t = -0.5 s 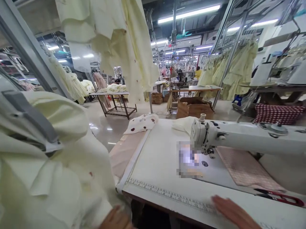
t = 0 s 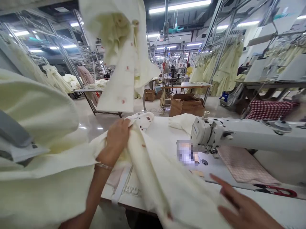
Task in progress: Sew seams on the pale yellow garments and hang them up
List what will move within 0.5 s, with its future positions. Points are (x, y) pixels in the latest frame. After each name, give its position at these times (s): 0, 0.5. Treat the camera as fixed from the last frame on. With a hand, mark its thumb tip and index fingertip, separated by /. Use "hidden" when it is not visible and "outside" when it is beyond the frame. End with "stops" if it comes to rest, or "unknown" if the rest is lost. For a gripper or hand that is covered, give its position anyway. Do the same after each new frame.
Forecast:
pale yellow garment: (148, 169) (165, 175)
left hand: (131, 129)/(133, 125) (153, 182)/(156, 169)
right hand: (228, 204)/(222, 177) (214, 201)/(207, 186)

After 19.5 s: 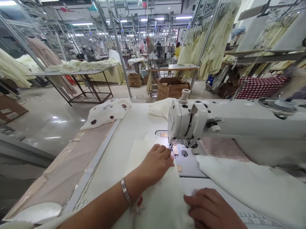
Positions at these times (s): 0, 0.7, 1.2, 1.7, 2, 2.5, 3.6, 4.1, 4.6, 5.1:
pale yellow garment: (155, 191) (144, 195) (142, 189) (139, 160) (137, 155) (137, 159) (147, 208) outside outside (137, 206)
left hand: (176, 165)/(173, 164) (189, 226)/(191, 222) (184, 210)/(186, 214) (179, 187)/(175, 176) (176, 176)/(171, 173) (170, 153)/(169, 155) (180, 176)/(179, 179) unknown
right hand: (194, 215)/(193, 217) (196, 210)/(186, 207) (197, 217)/(190, 222) (185, 174)/(177, 177) (182, 167)/(177, 169) (181, 157)/(175, 157) (196, 202)/(187, 174) (219, 178)/(219, 177) outside/(162, 191) (176, 209)/(169, 203)

